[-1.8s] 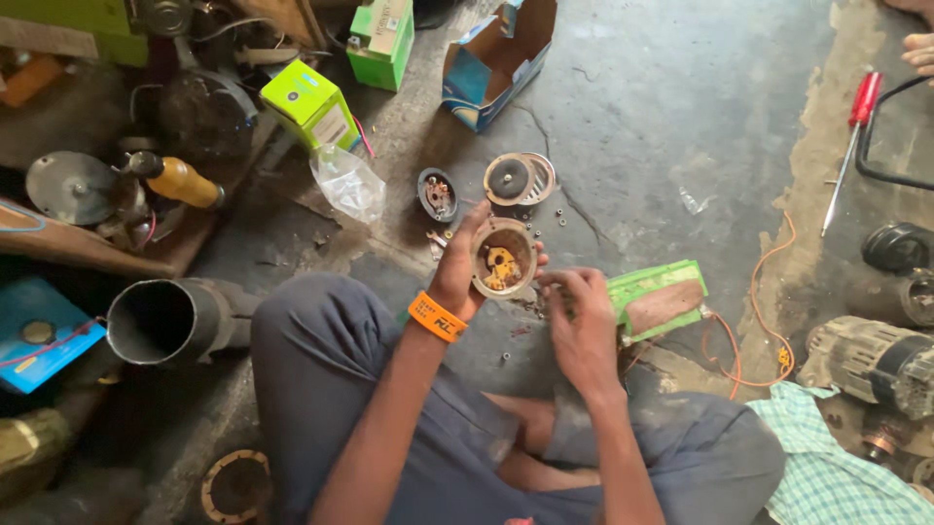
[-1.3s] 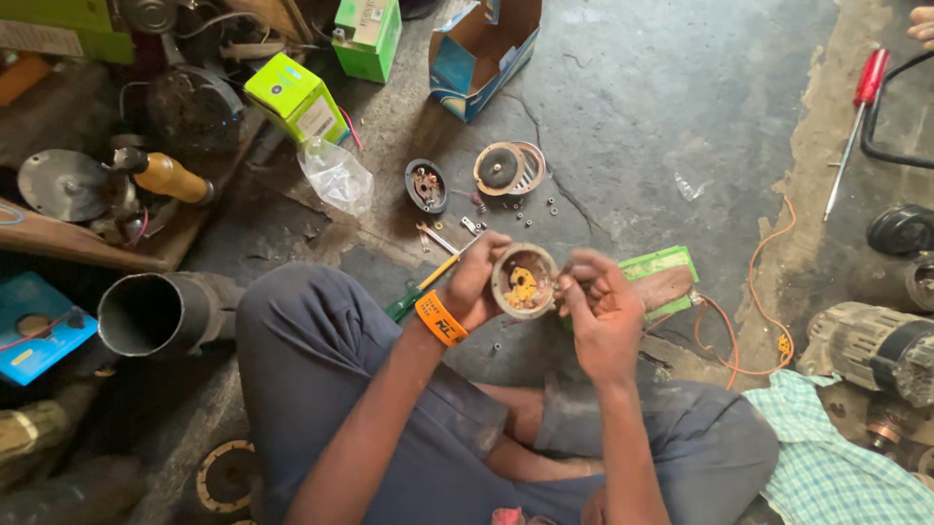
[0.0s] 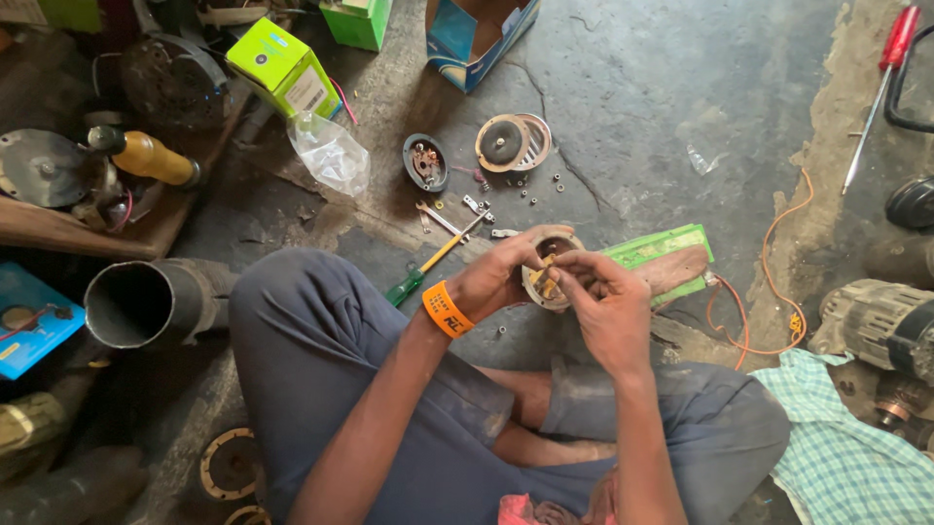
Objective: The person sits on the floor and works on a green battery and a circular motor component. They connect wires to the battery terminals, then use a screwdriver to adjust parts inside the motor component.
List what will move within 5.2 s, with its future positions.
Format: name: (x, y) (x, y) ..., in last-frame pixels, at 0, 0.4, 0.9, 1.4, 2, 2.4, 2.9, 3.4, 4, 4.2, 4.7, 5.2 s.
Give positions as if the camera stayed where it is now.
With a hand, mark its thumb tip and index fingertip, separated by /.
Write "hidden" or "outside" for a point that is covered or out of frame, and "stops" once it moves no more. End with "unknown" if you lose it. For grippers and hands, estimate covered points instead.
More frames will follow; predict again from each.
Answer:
round metal motor housing: (552, 268) (555, 269) (552, 265) (549, 263) (550, 262) (488, 222) (489, 221) (547, 282) (545, 280) (547, 279) (547, 278) (494, 214)
left hand: (542, 264)/(574, 238) (545, 274)/(575, 235) (546, 273)/(577, 232) (538, 268)/(573, 231) (542, 256)/(568, 229) (486, 213)/(491, 191) (485, 221)/(495, 190) (542, 289)/(570, 262) (545, 288)/(572, 260) (542, 290)/(571, 262) (542, 283)/(571, 252) (496, 208)/(501, 186)
right hand: (554, 273)/(556, 259) (565, 267)/(566, 249) (582, 260)/(579, 247) (578, 262)/(576, 249) (579, 261)/(576, 249) (542, 285)/(538, 274) (507, 326)/(497, 313) (563, 269)/(569, 256) (566, 268)/(572, 259) (565, 268)/(571, 259) (571, 271)/(569, 257) (549, 288)/(545, 270)

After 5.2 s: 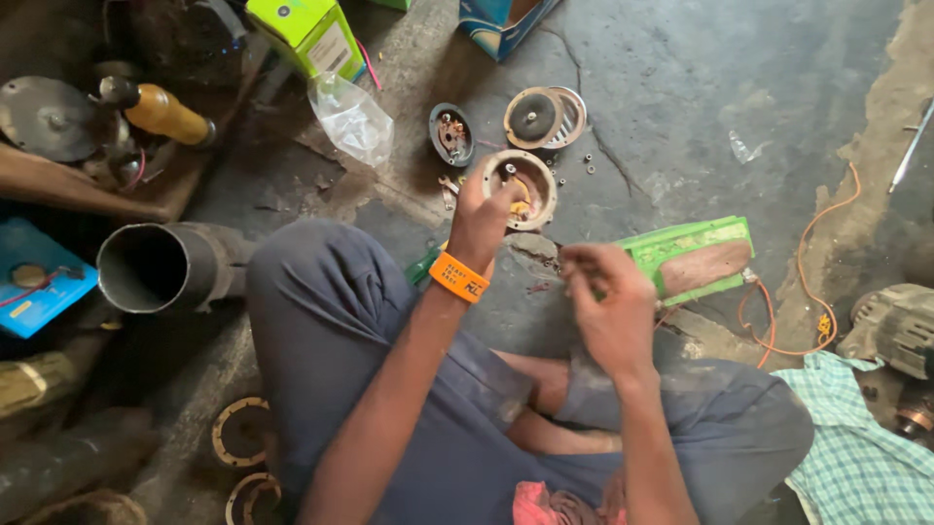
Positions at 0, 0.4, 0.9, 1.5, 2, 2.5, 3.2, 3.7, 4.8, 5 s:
round metal motor housing: (517, 191) (513, 188) (531, 199) (559, 232) (575, 248) (575, 252) (577, 255) (581, 254) (498, 166) (500, 170)
left hand: (520, 185)/(526, 161) (487, 167)/(511, 150) (505, 183)/(529, 162) (541, 216)/(576, 201) (562, 236)/(599, 224) (564, 245)/(603, 230) (574, 257)/(601, 232) (571, 252)/(596, 222) (478, 162)/(491, 143) (480, 160)/(499, 153)
right hand: (571, 272)/(568, 253) (532, 299)/(533, 290) (536, 299)/(532, 294) (579, 274)/(575, 255) (582, 260)/(581, 244) (582, 257)/(583, 242) (583, 258)/(588, 242) (595, 254)/(601, 236) (519, 238)/(523, 210) (518, 241)/(521, 225)

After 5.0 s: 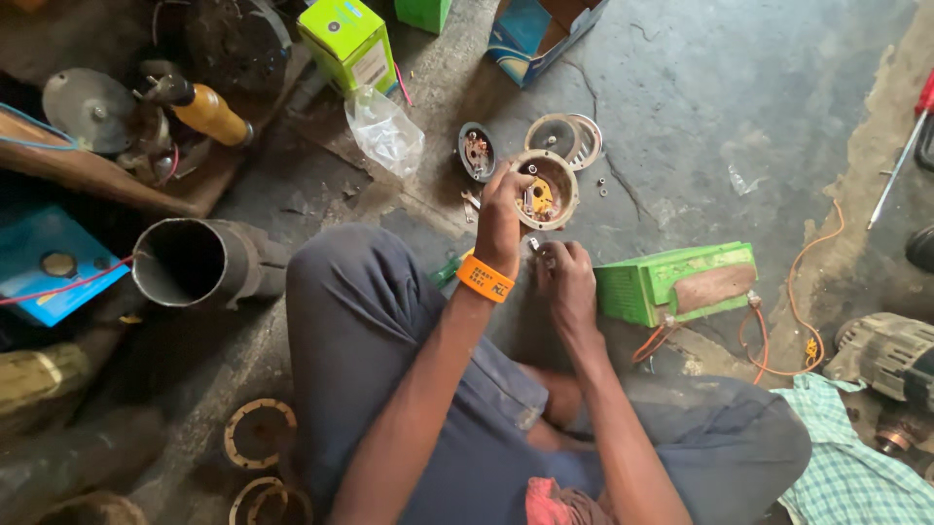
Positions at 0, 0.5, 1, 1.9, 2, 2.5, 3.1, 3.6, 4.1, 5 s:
round metal motor housing: (540, 190) (554, 207) (599, 249) (611, 264) (611, 264) (612, 264) (613, 266) (623, 280) (623, 299) (645, 283)
small metal contact strip: (536, 246) (592, 260) (600, 277) (598, 256) (598, 257) (600, 255) (603, 254) (608, 264) hidden hidden
left hand: (522, 179)/(539, 174) (542, 204)/(555, 176) (591, 246)/(617, 222) (617, 275)/(637, 241) (618, 277)/(639, 240) (618, 273)/(643, 237) (610, 269)/(639, 240) (605, 276)/(644, 241) (615, 295)/(651, 236) (641, 295)/(649, 263)
right hand: (542, 259)/(546, 244) (604, 271)/(603, 243) (623, 270)/(636, 238) (615, 268)/(629, 242) (615, 268)/(627, 244) (616, 266)/(628, 242) (626, 265)/(631, 245) (665, 261)/(674, 244) (631, 283)/(628, 259) (657, 268)/(660, 267)

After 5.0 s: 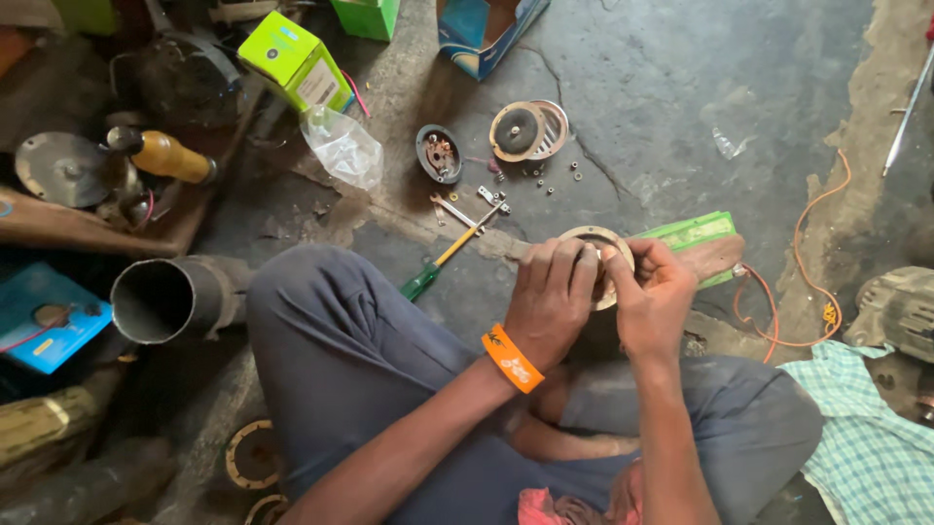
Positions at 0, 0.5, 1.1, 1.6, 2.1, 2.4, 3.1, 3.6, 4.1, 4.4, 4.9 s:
round metal motor housing: (595, 267) (589, 261) (526, 231) (534, 225) (515, 210) (501, 191) (497, 190) (496, 194) (508, 207) (506, 204) (512, 217)
green and yellow screwdriver: (452, 249) (452, 249) (452, 249) (419, 300) (523, 290) (570, 232) (599, 249) (602, 254) (616, 262) (611, 265) (617, 274)
left hand: (590, 280)/(591, 246) (582, 281)/(582, 261) (538, 260)/(543, 230) (553, 262)/(546, 225) (530, 237)/(508, 184) (534, 209)/(497, 175) (534, 213)/(508, 179) (533, 217)/(508, 176) (529, 233)/(500, 201) (525, 233)/(499, 202) (527, 241)/(507, 205)
right hand: (609, 249)/(613, 248) (635, 240)/(607, 254) (497, 306)/(495, 286) (430, 285)/(449, 266) (526, 266)/(543, 234) (588, 287)/(595, 242) (628, 288)/(638, 256) (635, 288)/(643, 258) (654, 296)/(658, 265) (643, 295)/(652, 277) (655, 289)/(652, 289)

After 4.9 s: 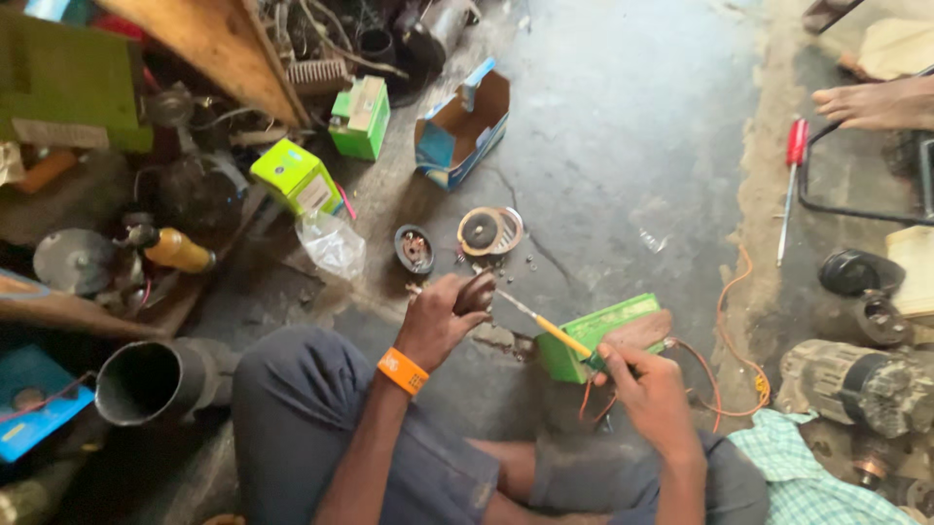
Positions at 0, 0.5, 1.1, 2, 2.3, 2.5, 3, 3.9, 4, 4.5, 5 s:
green and yellow screwdriver: (563, 337) (561, 337) (562, 333) (565, 332) (568, 322) (566, 322) (568, 315) (567, 325) stops
left hand: (490, 315)/(472, 285) (491, 315)/(465, 292) (490, 317)/(471, 289) (494, 316)/(476, 284) (498, 306)/(487, 279) (496, 299)/(489, 273) (496, 300)/(485, 274) (493, 307)/(472, 279) (493, 309)/(473, 279) (493, 311)/(471, 283) (496, 310)/(482, 284)
right hand: (598, 354)/(597, 355) (588, 365)/(596, 355) (589, 366)/(603, 356) (601, 356)/(599, 358) (600, 361)/(613, 338) (601, 359)/(612, 335) (603, 352)/(611, 328) (603, 352)/(607, 337) (597, 357)/(601, 343) (599, 356)/(604, 347) (594, 356)/(608, 332)

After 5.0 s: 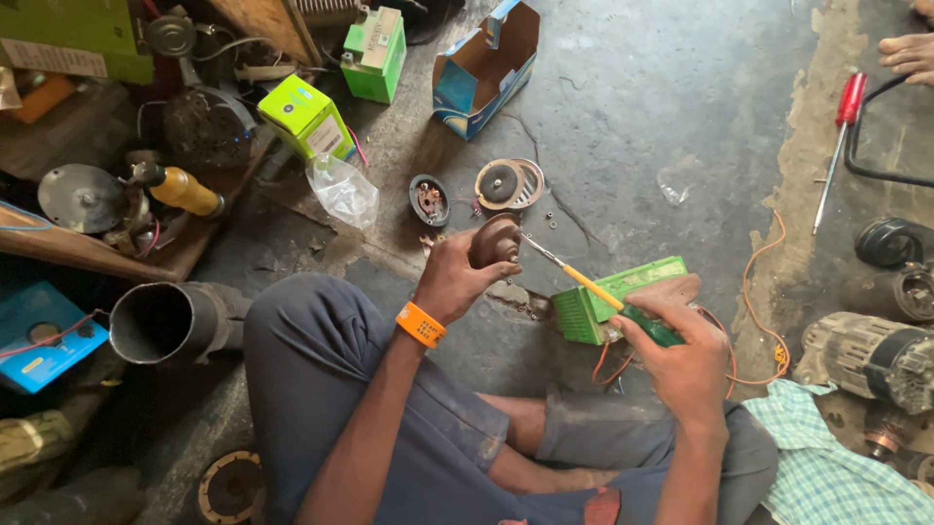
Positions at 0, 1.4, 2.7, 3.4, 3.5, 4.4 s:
right hand: (619, 322)/(636, 298) (619, 331)/(625, 312) (613, 333)/(628, 308) (614, 329)/(630, 303) (612, 329)/(629, 304) (614, 331)/(616, 326)

